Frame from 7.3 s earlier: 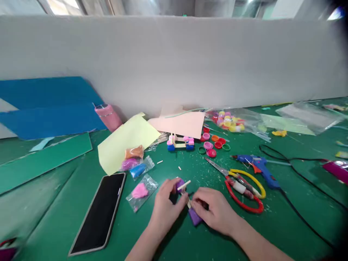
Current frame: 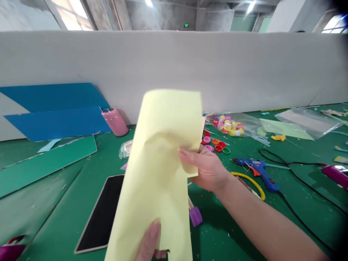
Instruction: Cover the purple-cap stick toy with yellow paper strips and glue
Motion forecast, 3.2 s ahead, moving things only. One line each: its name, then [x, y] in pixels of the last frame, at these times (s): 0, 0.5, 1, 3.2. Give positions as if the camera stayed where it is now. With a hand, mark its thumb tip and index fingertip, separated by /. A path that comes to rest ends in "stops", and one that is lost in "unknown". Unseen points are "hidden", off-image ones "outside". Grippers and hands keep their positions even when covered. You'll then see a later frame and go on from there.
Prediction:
large yellow paper sheet: [158, 178] [135, 177] hidden [93, 169]
right hand: [180, 153]/[170, 144] [180, 139]/[178, 134] [228, 148]/[225, 138] unknown

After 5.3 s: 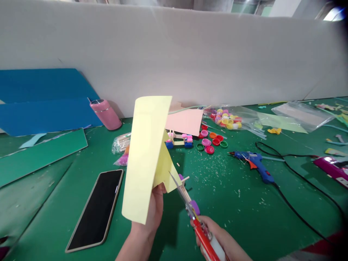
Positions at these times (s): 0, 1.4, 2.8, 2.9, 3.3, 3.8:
large yellow paper sheet: [148, 158] [96, 169] [94, 172] [94, 172] [97, 173] [99, 171]
left hand: [152, 170]/[146, 163] [150, 170]/[149, 164] [149, 171]/[150, 171] [149, 170]/[150, 169] [151, 171]/[151, 167] [150, 171]/[152, 172]
right hand: [194, 220]/[186, 226] [197, 218]/[190, 228] [196, 223]/[189, 223] [195, 221]/[189, 224] [196, 235]/[189, 223] [195, 231]/[189, 224]

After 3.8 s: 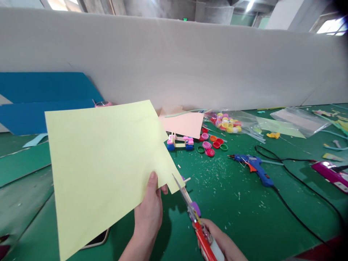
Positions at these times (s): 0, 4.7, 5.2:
large yellow paper sheet: [106, 169] [145, 194] [145, 189]
red and yellow scissors: [200, 228] [210, 224] [210, 222]
left hand: [153, 171]/[155, 172] [182, 187]/[186, 210] [183, 190]/[187, 215]
right hand: [196, 232]/[190, 225] [204, 229]/[195, 228] [202, 222]/[197, 225]

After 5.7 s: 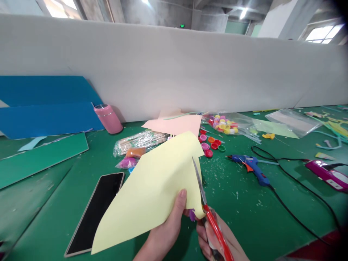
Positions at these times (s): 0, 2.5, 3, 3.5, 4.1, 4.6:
large yellow paper sheet: [155, 187] [165, 170] [166, 170] [161, 169] [119, 165] [131, 164]
red and yellow scissors: [211, 219] hidden [242, 225] [239, 220] [238, 188] [244, 191]
narrow yellow paper strip: hidden hidden hidden [199, 206] [206, 195] [205, 196]
left hand: [184, 190]/[187, 208] [174, 190]/[171, 166] [174, 190]/[173, 171] [171, 182]/[168, 166] [151, 166]/[148, 167] [148, 184]/[152, 183]

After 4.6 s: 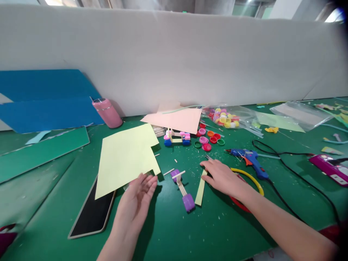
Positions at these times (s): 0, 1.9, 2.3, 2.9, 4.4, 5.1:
narrow yellow paper strip: [201, 188] hidden [211, 212] [188, 190] [188, 191] [186, 192]

